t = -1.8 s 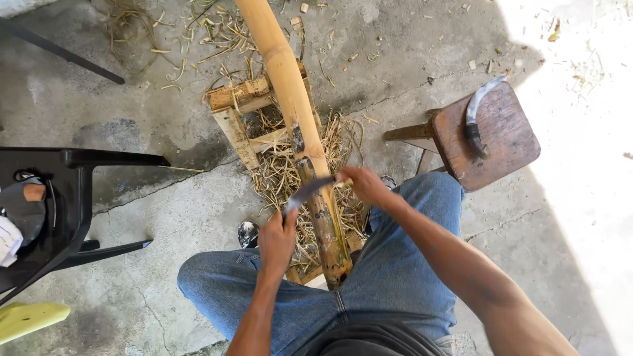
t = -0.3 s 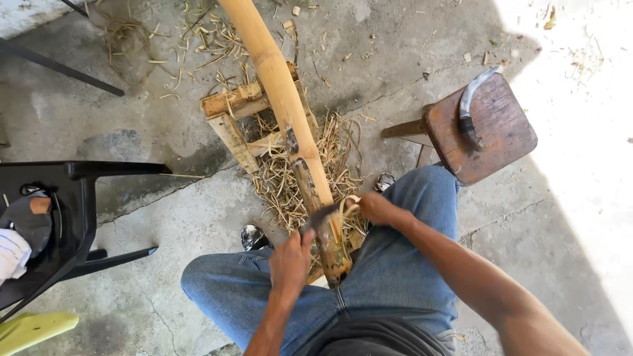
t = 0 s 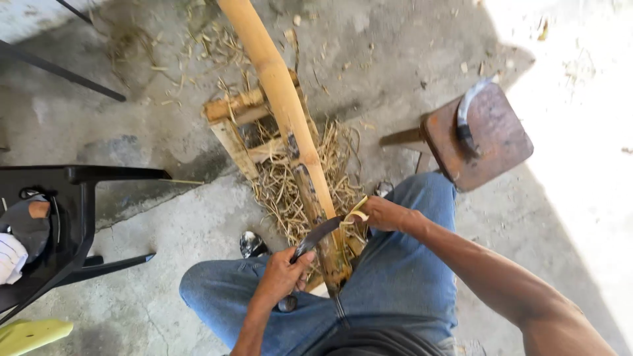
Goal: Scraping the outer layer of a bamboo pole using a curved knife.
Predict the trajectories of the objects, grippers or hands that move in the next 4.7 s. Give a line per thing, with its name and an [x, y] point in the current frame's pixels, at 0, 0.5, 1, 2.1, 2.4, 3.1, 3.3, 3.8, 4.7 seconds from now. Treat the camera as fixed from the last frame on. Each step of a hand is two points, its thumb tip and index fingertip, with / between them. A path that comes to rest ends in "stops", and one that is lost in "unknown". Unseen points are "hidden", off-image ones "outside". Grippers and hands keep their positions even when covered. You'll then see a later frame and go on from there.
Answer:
curved knife with yellow-banded handle: [311, 239] [288, 197] [300, 177] [300, 184] [298, 181] [301, 224] [303, 205] [293, 113] [313, 178]
left hand: [312, 253]/[306, 266] [283, 219]/[294, 228] [295, 209]/[294, 213] [298, 211]/[299, 214] [293, 224]/[294, 228] [302, 240]/[303, 253] [299, 227]/[301, 239] [279, 125]/[275, 141] [297, 185]/[291, 208]
right hand: [349, 215]/[345, 215] [322, 184]/[324, 180] [266, 182]/[289, 192] [273, 181]/[293, 191] [269, 195]/[290, 207] [281, 208]/[298, 215] [294, 179]/[311, 190] [319, 105]/[327, 111] [337, 167]/[353, 172]

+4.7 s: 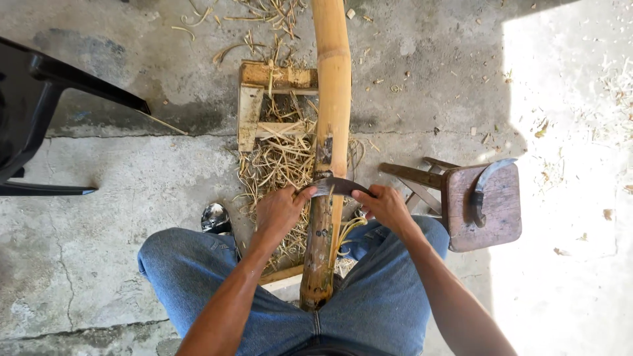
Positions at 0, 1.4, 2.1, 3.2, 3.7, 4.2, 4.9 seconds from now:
curved knife with yellow-banded handle: [329, 186] [339, 135] [338, 159] [337, 173] [337, 166] [333, 202] [343, 155]
left hand: [314, 188]/[295, 206] [326, 144]/[305, 157] [322, 164]/[305, 180] [319, 188]/[308, 201] [324, 179]/[306, 192] [316, 209]/[302, 223] [325, 168]/[308, 183]
right hand: [358, 186]/[367, 195] [365, 140]/[375, 147] [361, 153]/[373, 157] [363, 161]/[374, 164] [364, 161]/[375, 164] [359, 196]/[368, 199] [365, 156]/[375, 158]

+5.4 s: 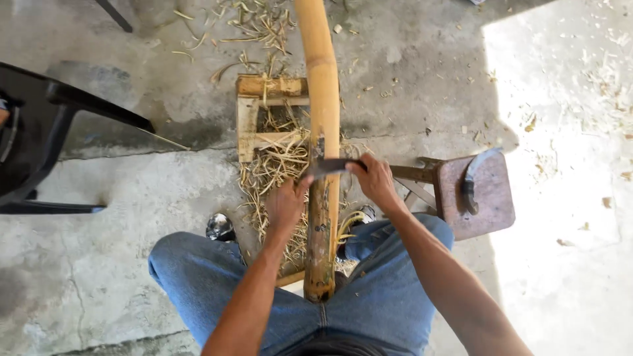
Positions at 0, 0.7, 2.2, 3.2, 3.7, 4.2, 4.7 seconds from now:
curved knife with yellow-banded handle: [325, 166] [330, 150] [325, 183] [323, 234] [336, 147] [334, 146] [339, 154]
left hand: [310, 172]/[298, 186] [314, 162]/[298, 178] [310, 197]/[297, 209] [308, 238]/[290, 251] [322, 160]/[306, 175] [320, 158]/[304, 172] [325, 165]/[306, 177]
right hand: [349, 163]/[359, 165] [352, 153]/[359, 150] [350, 173]/[363, 179] [350, 231]/[351, 229] [354, 148]/[361, 153] [354, 151]/[359, 157] [354, 157]/[365, 157]

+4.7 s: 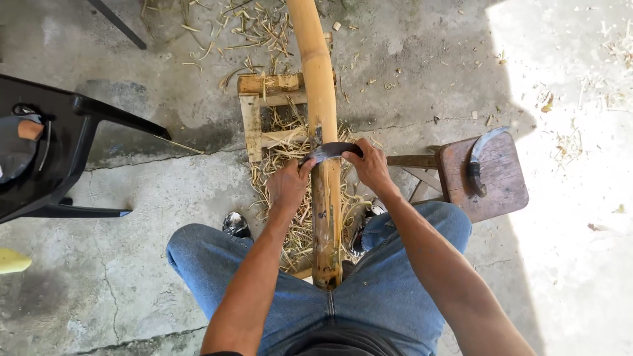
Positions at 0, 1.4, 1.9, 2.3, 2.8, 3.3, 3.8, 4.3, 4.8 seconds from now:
curved knife with yellow-banded handle: [327, 150] [323, 192] [322, 207] [317, 232] [180, 203] [190, 207] [179, 205] [289, 192] [290, 185]
curled bamboo shavings strip: hidden hidden hidden hidden [318, 227] [334, 244] [381, 222] hidden hidden
left hand: [314, 162]/[298, 177] [318, 199]/[301, 213] [318, 215]/[302, 227] [305, 236]/[288, 249] [185, 226]/[200, 240] [196, 228]/[207, 243] [188, 224]/[198, 237] [312, 205]/[315, 211] [315, 203]/[315, 201]
right hand: [342, 152]/[354, 151] [348, 196]/[350, 195] [344, 207]/[350, 206] [348, 251]/[348, 226] [315, 242]/[321, 248] [340, 240]/[337, 250] [383, 223]/[382, 234] [306, 140]/[320, 146] [303, 142]/[307, 135]

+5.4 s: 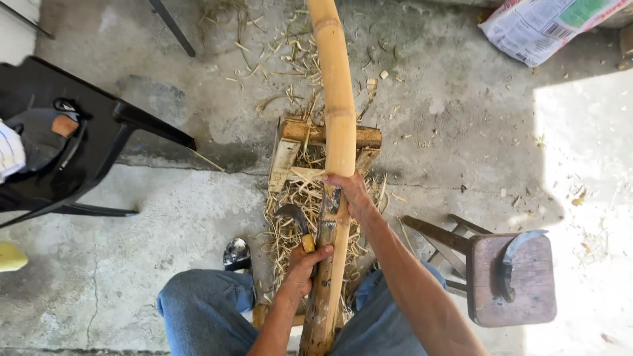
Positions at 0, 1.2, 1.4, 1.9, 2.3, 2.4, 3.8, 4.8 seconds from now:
curved knife with yellow-banded handle: [302, 223] [224, 168] [225, 151] [208, 182] [256, 69] [254, 26] outside [349, 164]
long bamboo pole: [339, 186] [344, 185] [343, 183] [343, 171] [352, 143] [353, 132] hidden [348, 193]
left hand: [331, 249]/[328, 243] [229, 206]/[241, 218] [228, 214]/[247, 216] [207, 224]/[217, 230] [250, 101]/[257, 118] [250, 55]/[259, 74] outside [332, 166]/[328, 178]
right hand: [326, 180]/[331, 166] [325, 224]/[355, 209] [324, 218]/[353, 205] [327, 207]/[354, 200] [334, 184]/[358, 178] [333, 177]/[359, 169] unknown

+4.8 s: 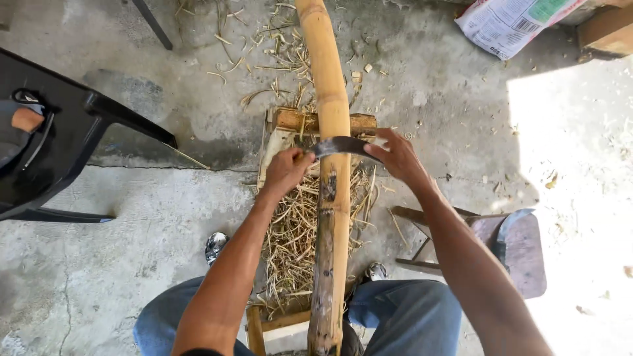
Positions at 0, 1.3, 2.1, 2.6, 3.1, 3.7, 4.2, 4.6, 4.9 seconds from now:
curved knife with yellow-banded handle: [330, 146] [330, 165] [320, 192] [322, 158] [326, 132] [329, 134] [324, 130] [323, 162] [324, 163]
left hand: [312, 149]/[307, 161] [316, 174]/[301, 186] [305, 192]/[290, 203] [308, 168]/[297, 177] [312, 140]/[299, 152] [315, 144]/[302, 153] [309, 144]/[302, 152] [305, 168]/[298, 176] [308, 170]/[296, 180]
right hand: [370, 140]/[380, 128] [362, 169]/[370, 182] [354, 190]/[360, 197] [355, 163]/[366, 174] [359, 135]/[368, 146] [356, 138]/[368, 147] [358, 147]/[365, 156] [358, 166]/[363, 174] [361, 166]/[367, 176]

